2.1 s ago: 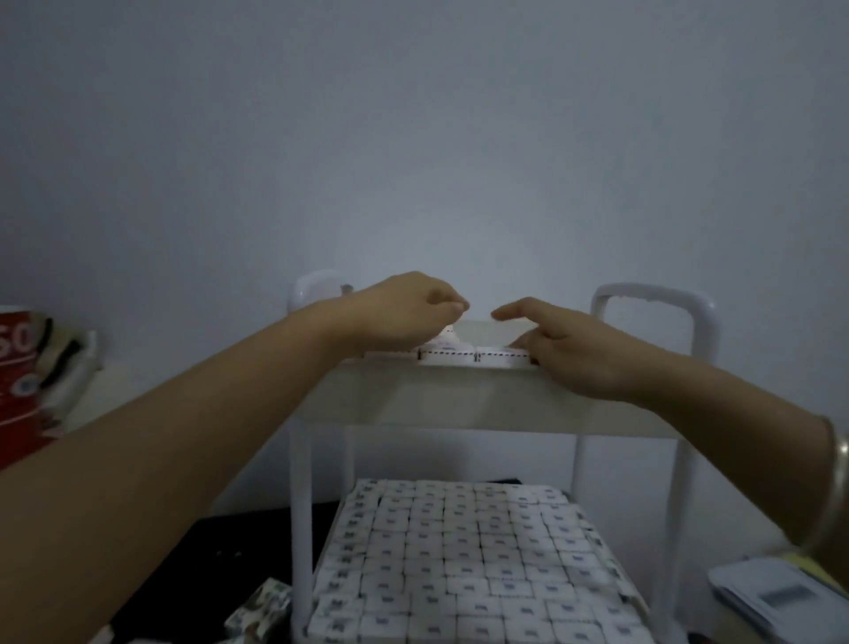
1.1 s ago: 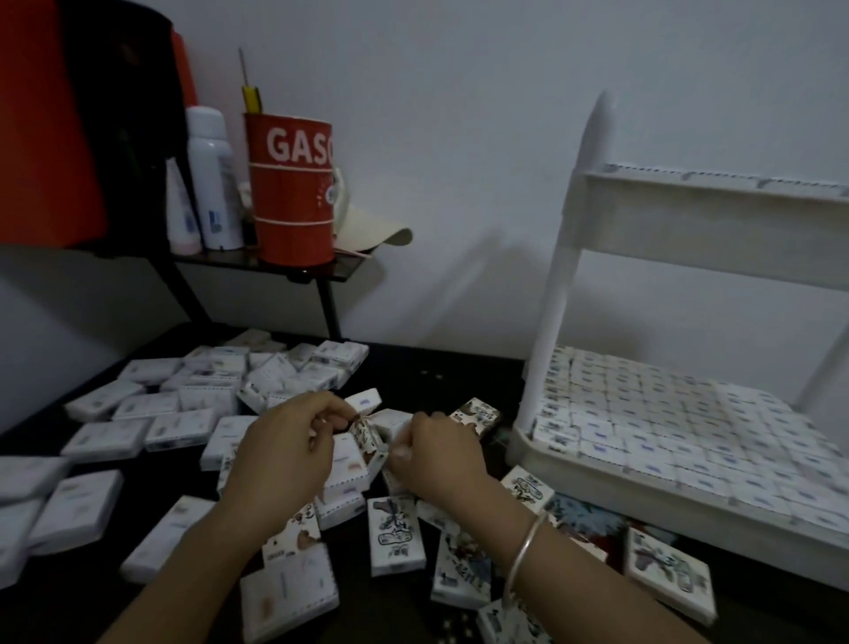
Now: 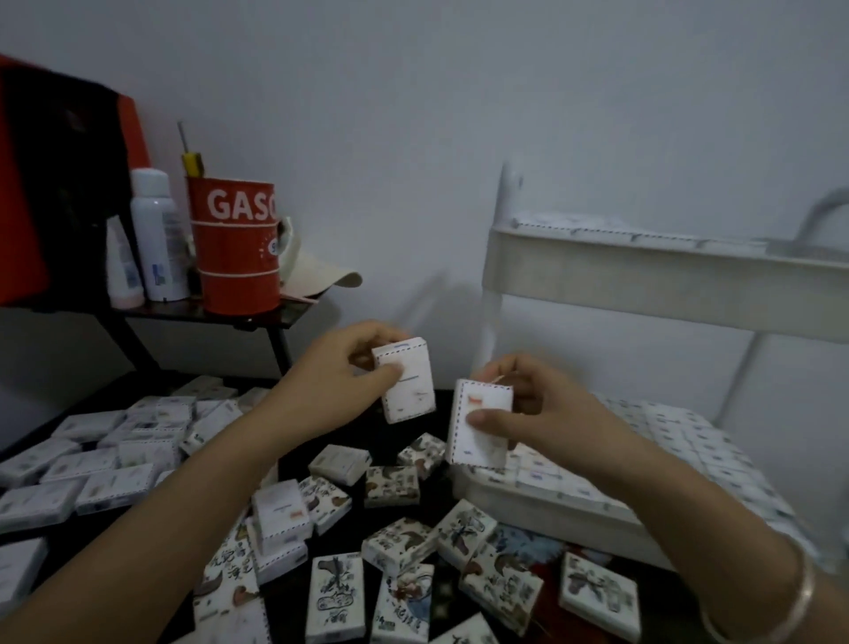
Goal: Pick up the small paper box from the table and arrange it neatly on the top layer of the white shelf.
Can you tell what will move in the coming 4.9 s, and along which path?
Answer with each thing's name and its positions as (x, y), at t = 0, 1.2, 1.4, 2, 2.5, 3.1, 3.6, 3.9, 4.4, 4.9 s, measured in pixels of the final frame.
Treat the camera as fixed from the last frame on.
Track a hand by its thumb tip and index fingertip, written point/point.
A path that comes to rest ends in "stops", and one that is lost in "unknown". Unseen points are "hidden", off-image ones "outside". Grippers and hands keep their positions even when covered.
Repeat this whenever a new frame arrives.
small white paper box: (405, 380) (684, 169) (698, 194) (687, 243) hidden hidden hidden hidden hidden hidden
small white paper box: (480, 425) (715, 238) (709, 249) (703, 250) hidden hidden hidden hidden hidden hidden
small white paper box: (281, 513) (281, 513) (281, 513) (281, 513) (281, 513) (281, 512) (286, 506) (319, 478) (512, 356) (618, 188)
small white paper box: (340, 463) (340, 463) (340, 463) (340, 463) (340, 463) (328, 461) (355, 434) (405, 408) (632, 239) (693, 208)
left hand: (396, 361)/(413, 343) (687, 156)/(702, 130) (707, 179)/(712, 149) (675, 218)/(699, 234) (441, 327)/(474, 347) (285, 512)/(285, 460) (304, 537)/(308, 439) (332, 494)/(322, 445) (536, 333)/(524, 346) (648, 148)/(638, 153)
right hand: (470, 415)/(478, 386) (703, 233)/(692, 222) (714, 224)/(694, 234) (751, 191)/(733, 192) (487, 398)/(467, 400) (329, 471)/(350, 443) (355, 456)/(361, 410) (397, 423)/(394, 383) (625, 223)/(651, 200) (684, 204)/(675, 178)

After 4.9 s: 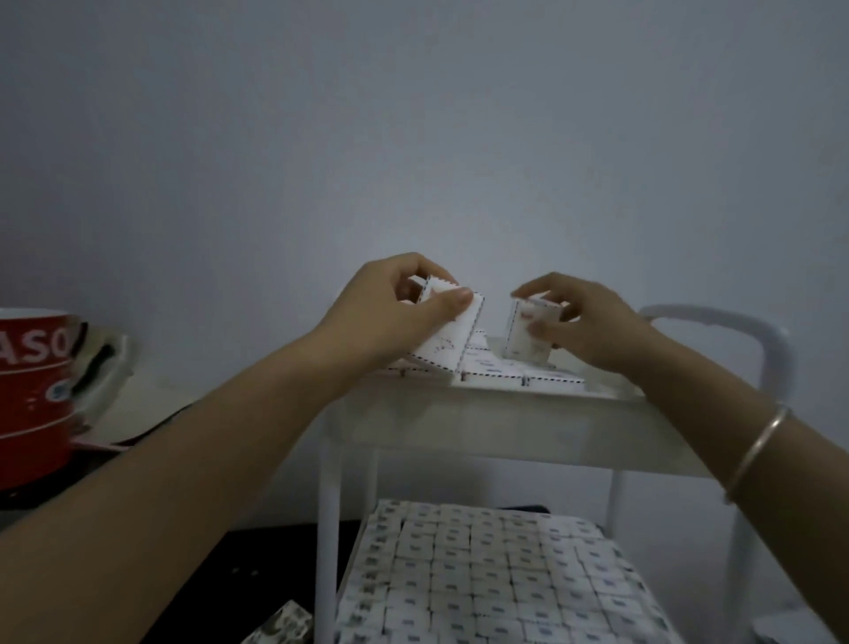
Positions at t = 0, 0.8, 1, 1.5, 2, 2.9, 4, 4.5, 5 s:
small white paper box: (444, 325) (521, 309) (526, 342) hidden hidden hidden hidden hidden hidden
small white paper box: (532, 331) (541, 367) (533, 367) hidden hidden hidden hidden hidden hidden
small white paper box: outside outside outside outside outside outside (399, 340) (455, 317) (481, 279)
small white paper box: outside outside outside outside outside outside (529, 293) (530, 330) (513, 347)
left hand: (466, 287)/(462, 289) (521, 279)/(515, 273) (526, 325)/(527, 319) (504, 329)/(519, 338) (204, 612)/(222, 630) outside (396, 336)/(391, 306) (459, 312)/(464, 284) (479, 270)/(485, 251)
right hand: (525, 326)/(512, 304) (536, 352)/(538, 319) (534, 352)/(541, 303) (551, 313)/(535, 310) (249, 609)/(223, 589) outside (524, 275)/(533, 240) (522, 319)/(520, 301) (503, 344)/(494, 336)

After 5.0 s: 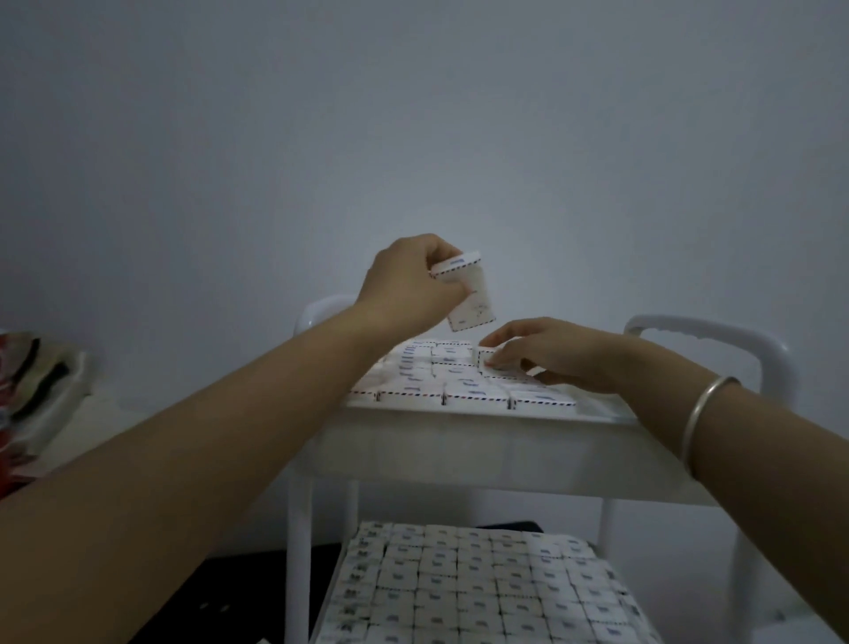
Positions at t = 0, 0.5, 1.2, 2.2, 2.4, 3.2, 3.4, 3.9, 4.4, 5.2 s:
small white paper box: (464, 291) (494, 342) hidden hidden hidden hidden hidden hidden hidden hidden
small white paper box: hidden hidden hidden outside outside outside outside (124, 604) (510, 302) (492, 364)
small white paper box: hidden hidden hidden outside outside outside outside (257, 563) (621, 326) (527, 295)
left hand: (462, 281)/(468, 261) (498, 338)/(501, 310) (464, 316)/(492, 315) outside outside outside outside (133, 576)/(163, 533) (501, 291)/(526, 265) (493, 351)/(501, 346)
right hand: (489, 358)/(480, 349) (511, 370)/(507, 356) (514, 303)/(515, 334) outside outside outside outside (257, 549)/(260, 506) (630, 312)/(633, 296) (533, 273)/(528, 255)

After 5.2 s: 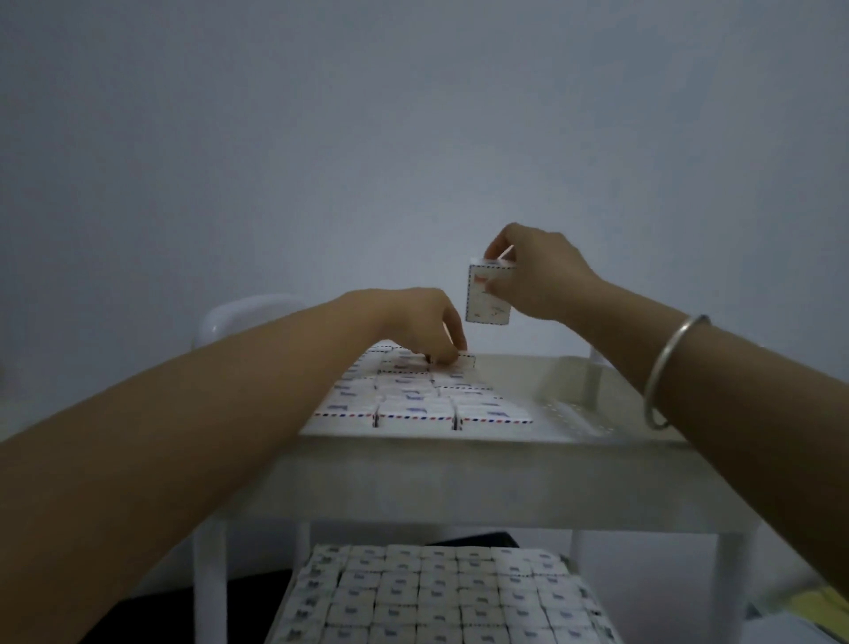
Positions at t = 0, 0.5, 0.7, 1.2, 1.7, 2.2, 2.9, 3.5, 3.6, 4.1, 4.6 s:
small white paper box: (490, 292) (462, 336) (459, 345) hidden hidden hidden hidden hidden hidden hidden hidden
left hand: (454, 355)/(464, 349) (417, 331)/(454, 356) (415, 330)/(452, 358) (404, 321)/(446, 341) outside/(63, 602) unknown
right hand: (495, 268)/(490, 248) (455, 335)/(451, 315) (453, 344)/(447, 332) (452, 338)/(445, 330) (86, 477)/(47, 482) outside outside outside outside outside outside/(242, 620)

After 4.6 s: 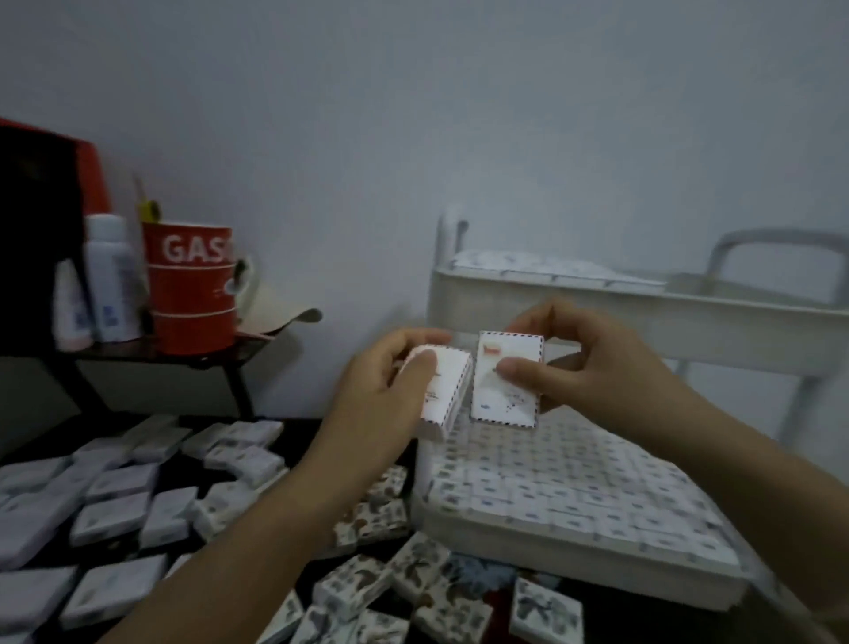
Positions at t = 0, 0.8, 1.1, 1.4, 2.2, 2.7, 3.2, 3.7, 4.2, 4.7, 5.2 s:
small white paper box: (442, 388) (541, 187) (547, 201) (566, 228) (575, 252) (571, 260) hidden hidden hidden hidden hidden
small white paper box: (507, 378) (592, 224) (577, 252) (575, 269) hidden hidden hidden hidden hidden hidden hidden
small white paper box: hidden hidden hidden hidden hidden hidden hidden hidden outside outside (161, 512)
small white paper box: (178, 599) (178, 599) (178, 599) (178, 599) (178, 599) (178, 599) (178, 599) (178, 599) (168, 607) (175, 598) (261, 490)
left hand: (427, 348)/(454, 342) (570, 170)/(559, 142) (556, 186)/(555, 171) (573, 213)/(574, 201) (588, 243)/(589, 235) (577, 243)/(586, 238) (575, 224)/(590, 240) (306, 406)/(330, 421) outside outside (163, 501)/(181, 459)
right hand: (499, 366)/(509, 343) (587, 212)/(589, 196) (569, 252)/(571, 237) (577, 259)/(572, 261) (596, 273)/(595, 263) (600, 264)/(588, 262) (597, 242)/(589, 236) (342, 369)/(337, 365) (162, 572)/(185, 544) (135, 633)/(156, 534) (225, 495)/(226, 443)

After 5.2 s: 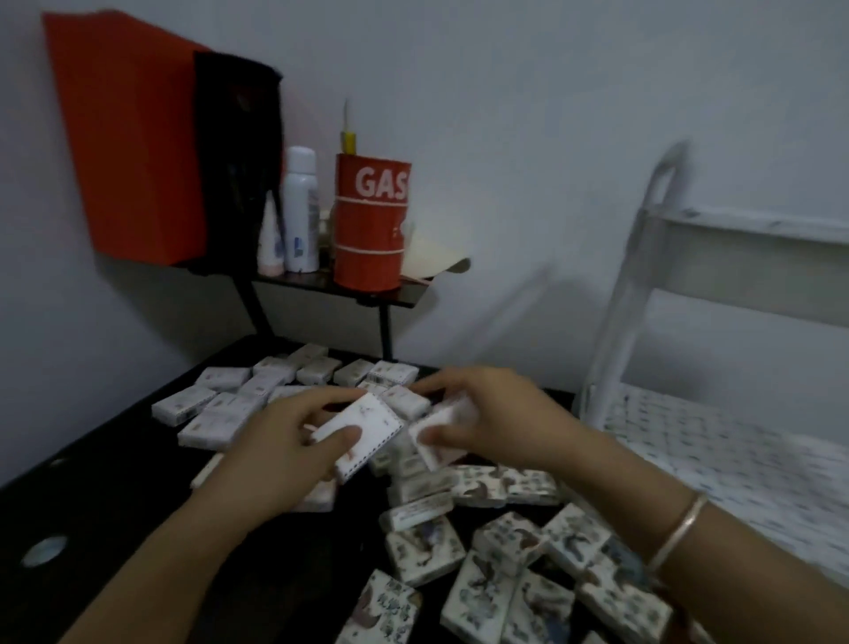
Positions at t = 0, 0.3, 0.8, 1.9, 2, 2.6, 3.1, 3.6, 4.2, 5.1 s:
small white paper box: (358, 433) (653, 275) outside outside outside hidden hidden hidden hidden hidden
small white paper box: (444, 432) (803, 283) outside outside outside hidden hidden hidden hidden hidden
small white paper box: (422, 486) (422, 486) (422, 486) (422, 486) (422, 486) (422, 486) (422, 486) (419, 496) (491, 425) outside
small white paper box: (461, 460) (461, 460) (461, 460) (461, 460) (461, 460) (461, 460) (420, 463) (429, 437) (631, 410) outside
left hand: (356, 423)/(373, 388) (649, 260)/(704, 221) outside outside outside (456, 376)/(479, 386) (420, 520)/(398, 486) (419, 486)/(402, 478) (469, 392)/(473, 422) outside
right hand: (413, 430)/(407, 380) (757, 253)/(755, 254) outside outside outside (534, 419)/(514, 415) (431, 458)/(414, 441) (442, 414)/(436, 416) (619, 403)/(602, 381) outside

